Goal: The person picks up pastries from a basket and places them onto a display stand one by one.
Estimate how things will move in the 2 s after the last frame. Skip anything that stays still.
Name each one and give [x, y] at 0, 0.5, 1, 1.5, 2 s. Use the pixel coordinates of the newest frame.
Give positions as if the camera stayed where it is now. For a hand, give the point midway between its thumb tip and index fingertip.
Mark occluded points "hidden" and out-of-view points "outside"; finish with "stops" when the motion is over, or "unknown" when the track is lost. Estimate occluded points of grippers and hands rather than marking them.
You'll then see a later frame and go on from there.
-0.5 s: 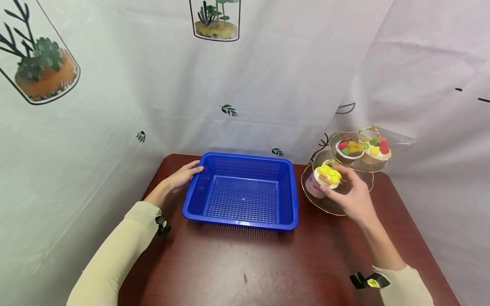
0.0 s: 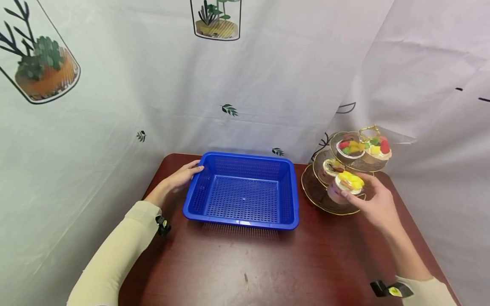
cupcake with yellow fruit topping: [346, 187] [359, 185] [360, 182] stops
right hand: [349, 185] [363, 184] [364, 179] [361, 173] [362, 177]

